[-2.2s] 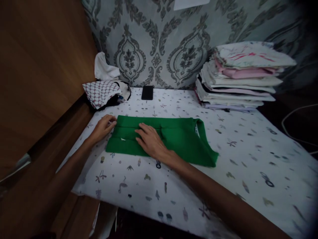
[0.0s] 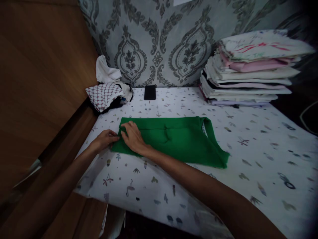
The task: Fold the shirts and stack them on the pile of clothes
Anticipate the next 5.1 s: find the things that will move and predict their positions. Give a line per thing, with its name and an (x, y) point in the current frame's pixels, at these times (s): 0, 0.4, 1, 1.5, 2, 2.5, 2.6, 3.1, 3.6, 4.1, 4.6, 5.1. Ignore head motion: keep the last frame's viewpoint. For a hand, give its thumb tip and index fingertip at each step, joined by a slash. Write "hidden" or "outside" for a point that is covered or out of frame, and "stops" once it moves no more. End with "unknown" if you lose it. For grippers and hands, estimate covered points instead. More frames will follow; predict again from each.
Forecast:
green shirt: (167, 139) (167, 139) (168, 137) (180, 139) (185, 142) (186, 142) (187, 141) (187, 145) (188, 140) (187, 140) (185, 140) (184, 140)
left hand: (122, 137)/(117, 136) (124, 138)/(116, 139) (124, 131)/(120, 132) (153, 127)/(148, 128) (169, 136)/(161, 136) (173, 133)/(166, 133) (173, 132)/(166, 132) (171, 142)/(165, 131) (163, 144)/(159, 129) (162, 156)/(166, 152) (148, 156)/(151, 150) (144, 156)/(151, 153)
right hand: (123, 131)/(121, 128) (128, 128)/(124, 129) (120, 124)/(124, 130) (155, 114)/(142, 115) (173, 123)/(162, 121) (170, 118)/(164, 122) (169, 118)/(164, 122) (184, 128)/(184, 126) (174, 139)/(174, 140) (170, 146)/(169, 135) (172, 143)/(172, 139) (171, 149)/(173, 143)

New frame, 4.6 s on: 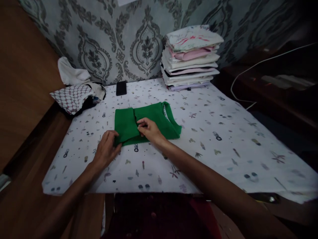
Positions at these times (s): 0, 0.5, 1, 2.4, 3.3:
left hand: (118, 142)/(119, 136) (116, 144)/(122, 140) (125, 135)/(127, 129) (139, 140)/(137, 140) (128, 119)/(125, 112)
right hand: (137, 127)/(137, 124) (135, 132)/(136, 127) (142, 130)/(139, 129) (132, 107)/(131, 106) (128, 119)/(126, 111)

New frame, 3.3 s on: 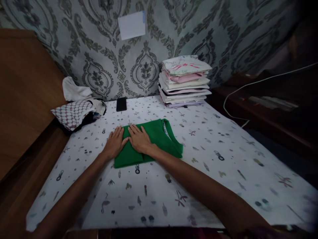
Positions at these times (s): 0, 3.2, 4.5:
green shirt: (147, 141) (160, 135) (160, 139)
left hand: (129, 137)/(126, 129) (172, 143)/(175, 136) (147, 129)/(144, 131)
right hand: (129, 137)/(127, 129) (156, 124)/(152, 121) (152, 131)/(155, 122)

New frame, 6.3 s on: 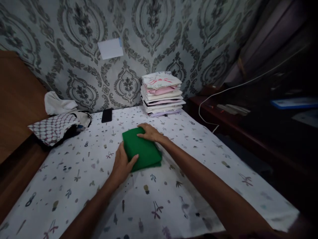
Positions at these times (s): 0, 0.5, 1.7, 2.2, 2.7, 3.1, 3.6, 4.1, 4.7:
green shirt: (141, 149) (136, 147) (129, 151) (136, 139) (161, 70) (159, 75) (161, 80) (160, 78) (159, 77)
left hand: (136, 152)/(123, 140) (122, 147)/(116, 136) (114, 149)/(110, 148) (122, 127)/(118, 127) (149, 64)/(141, 59) unknown
right hand: (138, 135)/(137, 127) (140, 130)/(144, 127) (140, 140)/(146, 139) (150, 127)/(153, 125) (175, 66)/(176, 64) (175, 71)/(175, 68) (157, 75)/(156, 71) (156, 75)/(156, 72) (138, 107)/(135, 107)

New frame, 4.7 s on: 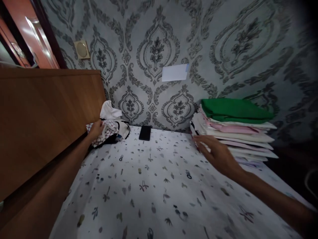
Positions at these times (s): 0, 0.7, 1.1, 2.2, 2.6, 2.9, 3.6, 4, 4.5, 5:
white shirt with red lattice pattern: (103, 131) (147, 208) (149, 206) (137, 173) (143, 185) (144, 184) (141, 203) stops
left hand: (104, 124)/(103, 125) (160, 225)/(157, 205) (156, 206)/(157, 192) (113, 134)/(113, 133) (112, 171)/(106, 170) (109, 194)/(103, 195) (101, 201)/(96, 201) (120, 161)/(121, 161) (129, 147)/(131, 143) (128, 156)/(128, 147)
right hand: (198, 144)/(191, 141) (170, 196)/(153, 168) outside (234, 153)/(229, 157) outside outside outside (183, 192)/(178, 191) (170, 149)/(166, 144) (172, 167)/(171, 157)

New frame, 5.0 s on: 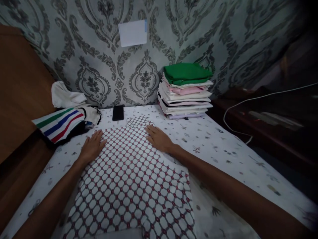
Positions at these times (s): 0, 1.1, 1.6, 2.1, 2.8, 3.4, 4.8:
white shirt with red lattice pattern: (129, 176) (127, 182) (130, 184) (130, 189) (134, 192) (131, 173) (130, 170)
left hand: (104, 141)/(103, 132) (80, 194)/(75, 184) (75, 211)/(63, 208) outside/(144, 229) outside (147, 187)/(147, 167) (99, 131)/(98, 132)
right hand: (147, 137)/(146, 129) (177, 207)/(176, 194) outside unknown

